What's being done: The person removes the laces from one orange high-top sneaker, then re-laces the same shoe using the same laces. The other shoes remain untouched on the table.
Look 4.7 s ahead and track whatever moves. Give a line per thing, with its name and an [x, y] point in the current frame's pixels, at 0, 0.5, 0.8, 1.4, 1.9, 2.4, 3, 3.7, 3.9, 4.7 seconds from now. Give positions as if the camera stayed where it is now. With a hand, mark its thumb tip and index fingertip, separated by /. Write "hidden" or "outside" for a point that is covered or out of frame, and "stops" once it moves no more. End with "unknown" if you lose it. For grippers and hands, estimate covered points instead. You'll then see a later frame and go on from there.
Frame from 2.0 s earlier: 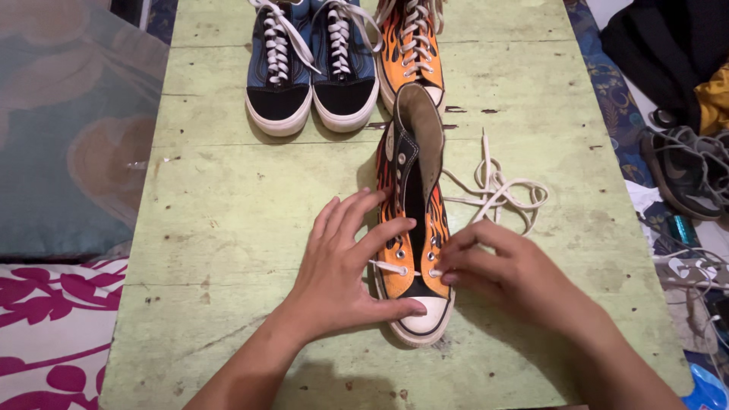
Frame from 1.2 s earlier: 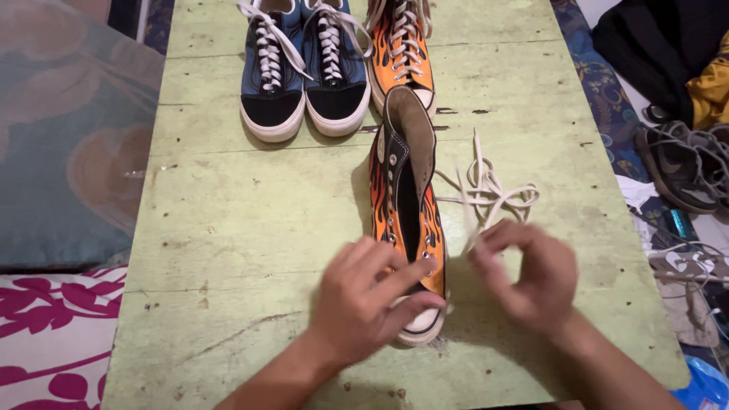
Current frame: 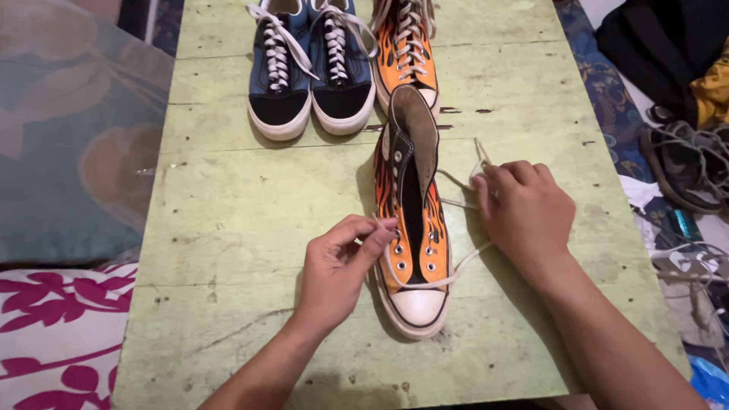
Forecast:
white shoelace: [469, 256] [469, 231] [474, 215] [481, 214] [481, 215] [430, 243] [376, 173] [364, 179] [364, 232] [488, 219]
left hand: [384, 238]/[394, 228] [397, 247]/[408, 242] [399, 252]/[409, 248] [395, 246]/[407, 244] [393, 246]/[406, 244] [340, 208]/[351, 208] [1, 200]/[22, 190] unknown
right hand: [479, 181]/[487, 178] [447, 242]/[457, 230] [423, 264]/[424, 252] [427, 266]/[408, 239] [435, 269]/[408, 239] [444, 263]/[431, 226] outside [724, 150]/[721, 147] [716, 138]/[714, 132] [602, 78]/[620, 31]

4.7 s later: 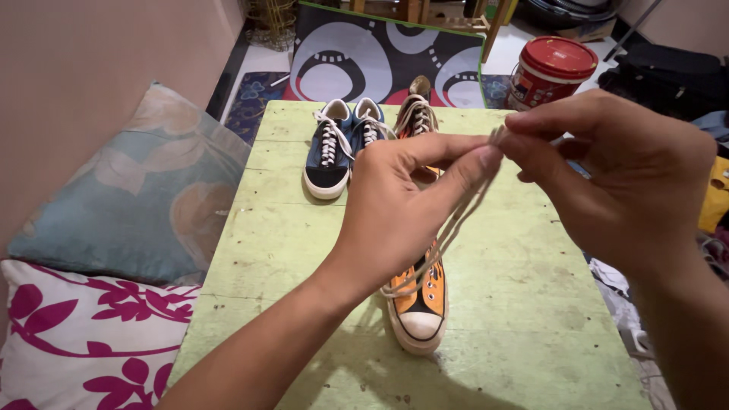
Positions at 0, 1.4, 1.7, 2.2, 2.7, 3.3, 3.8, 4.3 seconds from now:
orange flame high-top sneaker: [418, 278] [418, 278] [418, 278] [418, 278] [418, 278] [418, 278] [418, 278] [413, 238]
white shoelace: [461, 211] [473, 225] [471, 227] [441, 201] [431, 236] [423, 242] [423, 279] [413, 280]
left hand: [486, 157]/[494, 144] [456, 228]/[416, 94] [510, 286]/[518, 251] [415, 185]/[447, 212] [421, 186]/[432, 174] [432, 221]/[424, 190] [416, 309]/[405, 263] [402, 309]/[393, 272]
right hand: [515, 138]/[520, 117] [469, 174]/[457, 174] [453, 185]/[441, 185] [472, 208]/[470, 182] [451, 257]/[459, 217] [450, 260]/[440, 248] [438, 314]/[436, 256] [434, 307]/[432, 270]

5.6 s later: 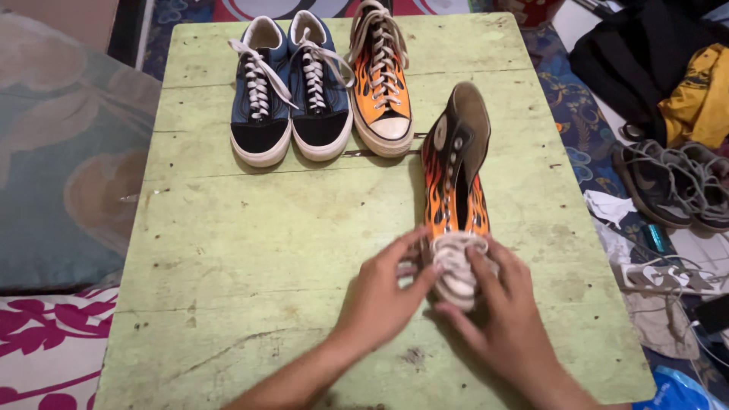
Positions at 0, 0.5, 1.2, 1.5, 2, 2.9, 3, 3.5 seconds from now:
orange flame high-top sneaker: [456, 199] [452, 99] [445, 80] stops
white shoelace: [458, 257] [454, 142] [456, 116] stops
orange flame high-top sneaker: [382, 83] [382, 83] [387, 86] [383, 88] [391, 138] [401, 268] [402, 271] [402, 263]
left hand: [436, 268]/[423, 228] [423, 180]/[397, 129] [418, 163]/[390, 125] [415, 161]/[387, 123] [423, 220]/[392, 178] [424, 352]/[396, 295] [412, 310]/[380, 256] [408, 251]/[375, 178]
right hand: [438, 314]/[472, 252] [439, 194]/[465, 140] [435, 178]/[486, 106] [443, 189]/[495, 127] [454, 186]/[490, 138] [423, 237]/[423, 217] [421, 237]/[423, 219] [417, 242]/[426, 193]

